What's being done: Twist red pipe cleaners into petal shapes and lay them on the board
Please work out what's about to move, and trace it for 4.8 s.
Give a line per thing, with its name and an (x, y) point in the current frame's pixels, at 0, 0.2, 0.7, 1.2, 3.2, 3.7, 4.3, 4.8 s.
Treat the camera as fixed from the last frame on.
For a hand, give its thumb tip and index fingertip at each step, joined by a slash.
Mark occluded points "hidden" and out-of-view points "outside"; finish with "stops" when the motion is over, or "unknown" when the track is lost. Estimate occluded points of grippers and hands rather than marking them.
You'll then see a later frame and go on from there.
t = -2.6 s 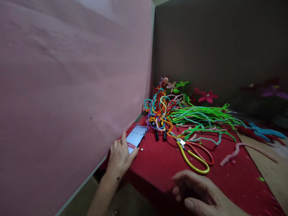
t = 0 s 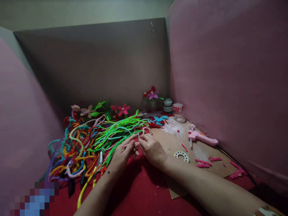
pale pink pipe cleaner: (144, 129) (141, 131) (148, 127) (135, 147) (128, 153) stops
bunch of red pipe cleaners: hidden hidden hidden hidden (68, 139) (68, 140) (63, 141) (53, 152)
left hand: (136, 141)/(138, 136) (129, 140)/(134, 137) (133, 146)/(134, 144) (117, 154)/(117, 158) unknown
right hand: (140, 144)/(136, 142) (144, 137)/(140, 138) (149, 130)/(148, 131) (146, 137)/(145, 141) (138, 156)/(136, 159) (138, 156)/(136, 160) (136, 158)/(134, 161) (86, 154)/(85, 153)

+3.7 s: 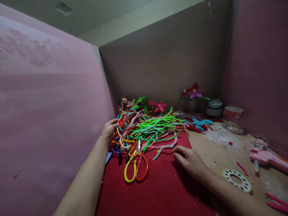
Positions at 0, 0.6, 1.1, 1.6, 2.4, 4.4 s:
tangle of multicolored pipe cleaners: (124, 129) (123, 130) (120, 131) (118, 131) (117, 131) (124, 128)
bunch of red pipe cleaners: (122, 122) (121, 122) (118, 129) (117, 130) (116, 129) (131, 113)
left hand: (121, 125)/(120, 120) (125, 127)/(123, 122) (120, 126)/(120, 126) (119, 127)/(118, 127) (121, 128)/(120, 128) (125, 131)/(124, 129)
right hand: (175, 153)/(172, 156) (173, 154)/(170, 156) (132, 137)/(131, 135) (138, 124)/(135, 126) (120, 126)/(122, 126) (138, 120)/(138, 120)

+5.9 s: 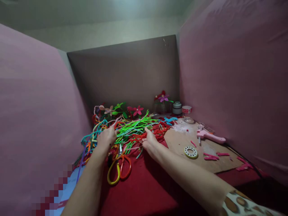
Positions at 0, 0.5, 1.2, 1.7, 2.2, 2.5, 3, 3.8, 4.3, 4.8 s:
single red pipe cleaner: (116, 124) (148, 125) (159, 132) (149, 133) (147, 139) (146, 139) (154, 159) (148, 143) (143, 149) (145, 147)
left hand: (118, 130)/(116, 131) (146, 134)/(145, 132) (146, 141)/(145, 146) (131, 128)/(130, 130) (127, 132)/(124, 134) (125, 132)/(121, 132) (146, 131)/(147, 131) (137, 129)/(140, 133) (128, 128)/(134, 133) (134, 129)/(137, 132)

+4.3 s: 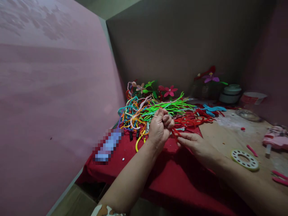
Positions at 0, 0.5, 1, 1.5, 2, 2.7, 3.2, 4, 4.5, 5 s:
single red pipe cleaner: (175, 133) (178, 132) (178, 130) (175, 133) (178, 117) (175, 116) (177, 119) (177, 118) (178, 118) (180, 117)
left hand: (161, 106)/(167, 114) (167, 109)/(170, 113) (173, 109)/(177, 111) (166, 108)/(167, 112) (189, 123)/(188, 128) (184, 121)/(184, 125) (184, 119)/(183, 123) (184, 123)/(185, 126) (186, 123)/(185, 127) (187, 123)/(185, 124)
right hand: (177, 139)/(176, 143) (181, 133)/(177, 137) (179, 135)/(183, 142) (176, 138)/(176, 146) (185, 128)/(182, 133) (181, 131)/(182, 134) (183, 132)/(184, 132) (184, 138)/(185, 139) (184, 132)/(184, 135) (185, 130)/(185, 134)

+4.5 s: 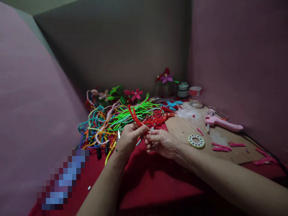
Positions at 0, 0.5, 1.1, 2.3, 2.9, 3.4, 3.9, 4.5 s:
single red pipe cleaner: (140, 124) (142, 122) (143, 123) (147, 127) (144, 128) (147, 130) (146, 136) (149, 127)
left hand: (147, 127)/(148, 131) (149, 126)/(148, 127) (148, 126)/(147, 134) (149, 132)/(151, 131) (149, 133)/(145, 137) (148, 129)/(147, 130) (150, 135)/(147, 138) (149, 130)/(148, 133)
right hand: (146, 136)/(148, 139) (147, 134)/(149, 137) (149, 133)/(151, 134) (149, 135)/(154, 138) (151, 133)/(151, 137) (150, 133)/(152, 135) (150, 137)/(152, 139) (149, 134)/(152, 137)

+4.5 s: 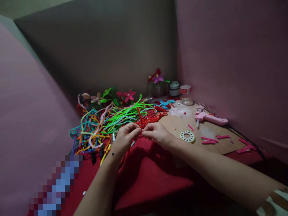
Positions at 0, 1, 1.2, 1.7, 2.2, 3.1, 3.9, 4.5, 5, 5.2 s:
single red pipe cleaner: (142, 127) (143, 139) (142, 137) (140, 145) (140, 134) (141, 131) (141, 134) (143, 137) (141, 141) (141, 143)
left hand: (142, 130)/(140, 133) (143, 132)/(141, 136) (142, 134)/(142, 136) (141, 133)/(139, 137) (140, 130)/(137, 133) (140, 128)/(139, 129) (142, 130)/(140, 135) (143, 132)/(140, 137) (141, 134)/(137, 138) (142, 134)/(140, 137)
right hand: (142, 134)/(145, 136) (142, 139)/(147, 142) (141, 138)/(146, 141) (142, 142)/(145, 143) (141, 139)/(142, 143) (139, 136)/(142, 141) (141, 139)/(141, 143) (143, 141)/(145, 143) (140, 138)/(144, 143) (141, 141)/(142, 144)

